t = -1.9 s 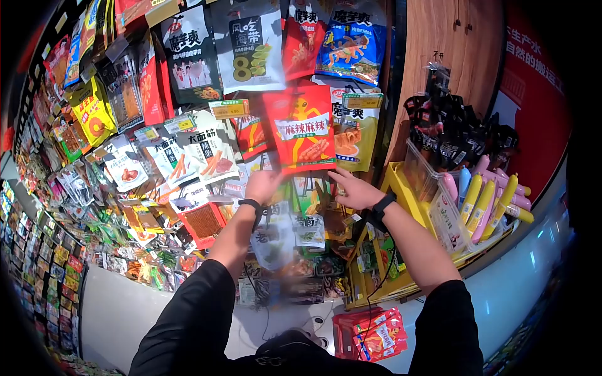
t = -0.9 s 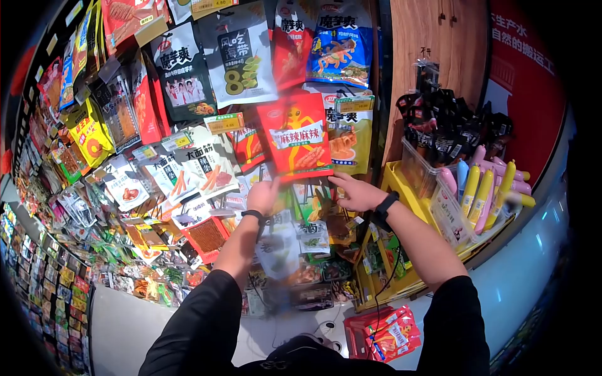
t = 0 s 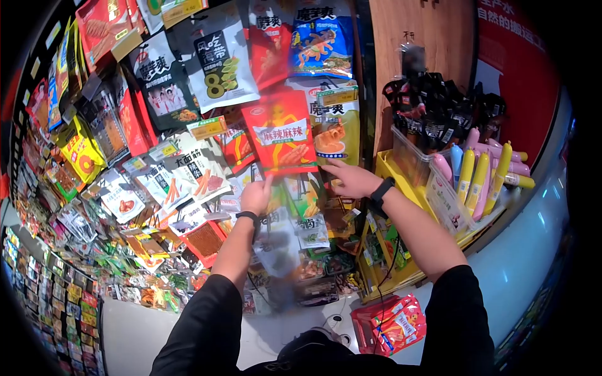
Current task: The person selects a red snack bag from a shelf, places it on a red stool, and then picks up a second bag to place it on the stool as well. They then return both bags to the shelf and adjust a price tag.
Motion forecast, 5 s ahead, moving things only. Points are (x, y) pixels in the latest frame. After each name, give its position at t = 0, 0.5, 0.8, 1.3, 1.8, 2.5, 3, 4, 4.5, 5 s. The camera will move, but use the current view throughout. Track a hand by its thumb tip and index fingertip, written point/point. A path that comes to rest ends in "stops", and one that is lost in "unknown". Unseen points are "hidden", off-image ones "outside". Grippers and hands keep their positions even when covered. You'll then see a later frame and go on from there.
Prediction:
right hand: (335, 185)/(324, 163) (350, 179)/(348, 177) (351, 179)/(347, 177) (345, 178)/(345, 175) (343, 184)/(349, 181) (347, 176)/(348, 171) (344, 180)/(347, 171) (351, 178)/(345, 169) stops

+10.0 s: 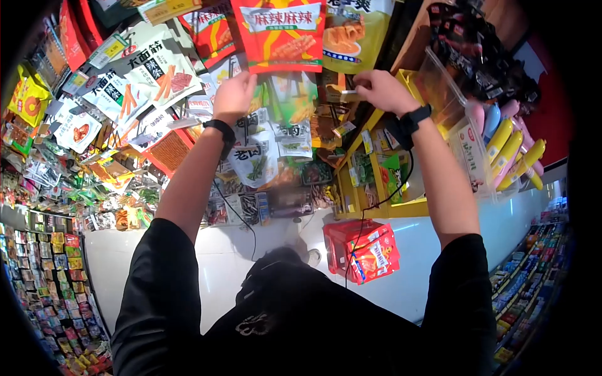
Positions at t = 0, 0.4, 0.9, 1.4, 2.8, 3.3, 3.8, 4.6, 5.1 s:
red snack bag with yellow figure: (281, 23) (279, 19) (284, 20) (284, 27) (346, 287) (363, 319) (380, 351) (382, 334) (344, 288)
left hand: (256, 74)/(249, 81) (247, 72)/(244, 72) (247, 74)/(244, 76) (249, 89)/(245, 91) (304, 261)/(303, 257) (314, 295)/(314, 286) (331, 328)/(335, 321) (347, 315)/(348, 308) (324, 274)/(321, 272)
right hand: (359, 86)/(358, 78) (353, 79)/(354, 73) (329, 61)/(330, 41) (308, 79)/(308, 69) (360, 320)/(359, 303) (364, 338)/(366, 327) (368, 353)/(369, 351) (365, 341)/(363, 338) (335, 301)/(332, 306)

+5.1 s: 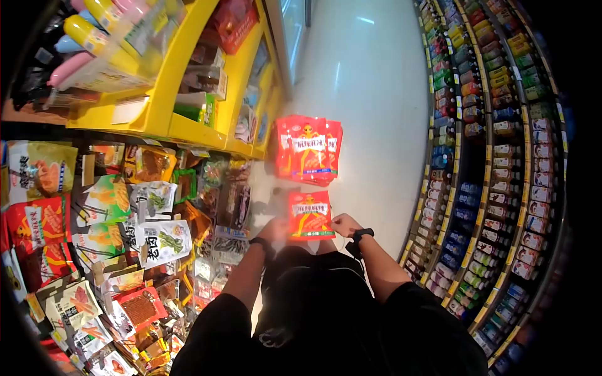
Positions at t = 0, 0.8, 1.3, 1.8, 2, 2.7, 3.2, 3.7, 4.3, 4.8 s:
red snack bag with yellow figure: (309, 214) (306, 151) (307, 146) stops
left hand: (290, 223)/(288, 224) (289, 168)/(289, 170) (293, 164)/(293, 165) (269, 205)/(271, 201) (264, 229)/(266, 229) (271, 259)/(269, 259) (269, 280)/(273, 279) (187, 275)/(191, 271) (84, 299)/(80, 292) (68, 245)/(60, 248)
right hand: (329, 222)/(336, 226) (327, 170)/(325, 170) (332, 194)/(333, 190) (360, 230)/(360, 227) (366, 232)/(366, 229) (344, 224)/(347, 215) (351, 217)/(353, 215) (225, 208)/(221, 205) (57, 212)/(54, 209) (57, 215)/(42, 212)

